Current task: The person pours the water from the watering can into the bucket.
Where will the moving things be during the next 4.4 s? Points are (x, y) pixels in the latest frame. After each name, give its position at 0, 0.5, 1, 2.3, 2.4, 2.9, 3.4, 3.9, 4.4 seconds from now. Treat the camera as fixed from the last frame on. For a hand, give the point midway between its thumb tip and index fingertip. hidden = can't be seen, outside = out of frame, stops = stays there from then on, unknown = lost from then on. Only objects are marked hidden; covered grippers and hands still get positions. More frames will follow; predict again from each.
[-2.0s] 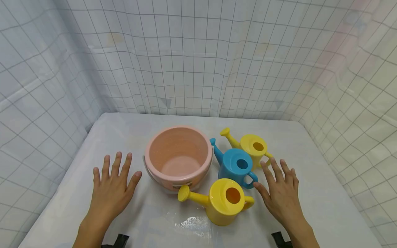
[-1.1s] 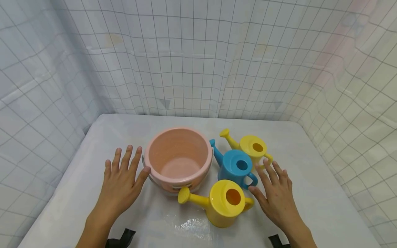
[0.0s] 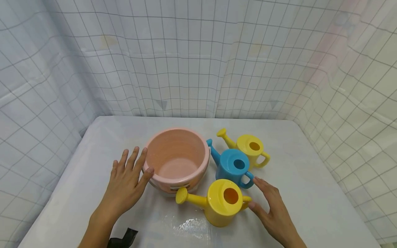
right hand: (244, 189) (240, 196) (238, 200) stops

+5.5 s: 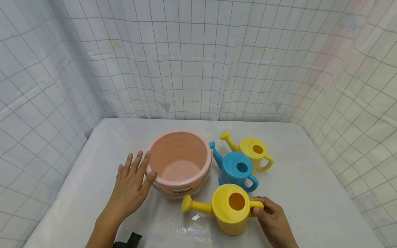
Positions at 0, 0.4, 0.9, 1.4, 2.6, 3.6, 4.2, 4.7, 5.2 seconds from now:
large yellow watering can: (231, 210) (239, 207) (246, 202) (251, 191) (249, 155) (245, 135) (242, 132) (237, 132) (234, 131)
right hand: (244, 201) (254, 198) (264, 193) (269, 183) (268, 148) (261, 123) (256, 120) (247, 119) (242, 116)

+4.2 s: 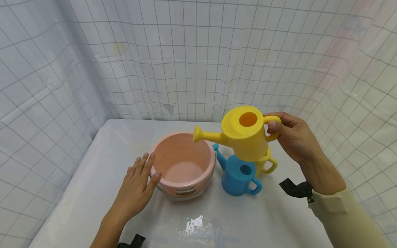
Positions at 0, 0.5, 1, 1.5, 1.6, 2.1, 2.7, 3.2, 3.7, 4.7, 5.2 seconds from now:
large yellow watering can: (246, 134) (241, 134) (238, 133) (236, 133) (236, 132) (237, 131) (236, 129) stops
right hand: (259, 122) (251, 121) (246, 118) (245, 117) (245, 117) (242, 116) (239, 113) (239, 111) stops

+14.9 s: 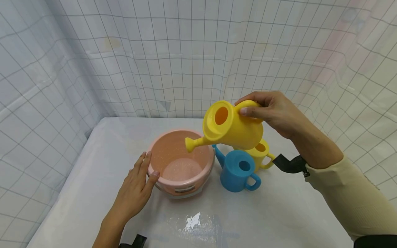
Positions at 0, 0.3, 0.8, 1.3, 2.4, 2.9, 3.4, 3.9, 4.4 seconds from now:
right hand: (232, 109) (230, 110) (230, 110) (230, 111) (225, 114) (224, 115) stops

